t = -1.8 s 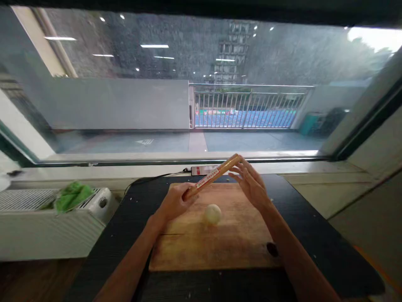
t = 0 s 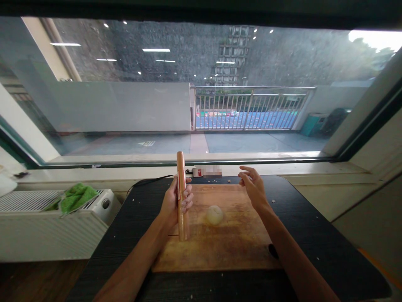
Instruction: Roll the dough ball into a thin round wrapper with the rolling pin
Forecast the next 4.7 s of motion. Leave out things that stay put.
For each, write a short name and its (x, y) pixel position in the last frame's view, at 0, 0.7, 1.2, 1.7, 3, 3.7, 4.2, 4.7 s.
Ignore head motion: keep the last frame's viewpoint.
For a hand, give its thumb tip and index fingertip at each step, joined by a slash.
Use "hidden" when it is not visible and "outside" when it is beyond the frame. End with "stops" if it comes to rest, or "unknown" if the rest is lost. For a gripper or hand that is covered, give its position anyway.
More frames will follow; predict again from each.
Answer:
wooden rolling pin: (182, 196) (181, 202) (190, 200) (184, 202) (207, 206) (214, 189) (217, 201) (212, 195)
left hand: (181, 174)/(189, 181) (182, 175)/(189, 182) (194, 185)/(196, 179) (181, 176)/(192, 192) (213, 218)/(210, 212) (189, 183)/(184, 201) (193, 188)/(188, 203) (195, 192)/(191, 193)
right hand: (239, 171)/(239, 168) (238, 172)/(237, 169) (238, 172)/(237, 169) (238, 173)/(236, 171) (224, 187)/(229, 198) (243, 170)/(247, 184) (244, 187)/(250, 204) (228, 194)/(226, 190)

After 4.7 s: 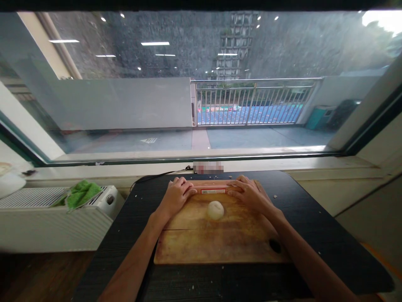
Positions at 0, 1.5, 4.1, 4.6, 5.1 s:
wooden rolling pin: (213, 190) (213, 191) (247, 201) stops
left hand: (195, 188)/(193, 189) (180, 169)/(178, 160) unknown
right hand: (229, 190)/(226, 185) (187, 196)/(186, 179) (189, 192)/(190, 191) (184, 201)/(187, 198) (182, 206)/(181, 198)

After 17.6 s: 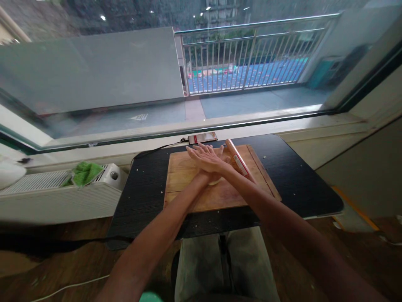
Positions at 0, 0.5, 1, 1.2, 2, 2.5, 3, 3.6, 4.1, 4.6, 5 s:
wooden rolling pin: (241, 161) (241, 161) (241, 161) (241, 161) (241, 161) (241, 161) (241, 167) (201, 171) (211, 171) (214, 173) (215, 169)
right hand: (181, 159)/(181, 144) (188, 157)/(187, 145) (186, 154)/(185, 145) (190, 152)/(188, 143) (180, 156)/(184, 145) (204, 157)/(195, 146) (239, 166)/(237, 160) (212, 171)/(206, 168) (223, 161)/(219, 153) (221, 159)/(221, 151) (220, 151)/(219, 145)

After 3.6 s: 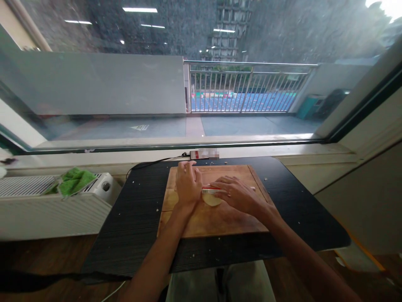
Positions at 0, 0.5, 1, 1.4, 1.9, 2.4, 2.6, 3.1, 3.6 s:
wooden rolling pin: (210, 191) (216, 191) (218, 193) (217, 188) (217, 194) (225, 204) (223, 208) (217, 214) (216, 212)
left hand: (195, 168)/(196, 164) (197, 178)/(195, 175) (195, 181)/(192, 175) (193, 173)/(191, 166) (194, 179)/(194, 173) (195, 182)/(193, 176) (195, 180)/(192, 179) (198, 187)/(194, 183) (198, 184)/(193, 176)
right hand: (213, 190)/(208, 186) (225, 180)/(220, 171) (223, 178)/(223, 169) (222, 169)/(221, 163) (226, 178)/(223, 165) (225, 182)/(220, 176) unknown

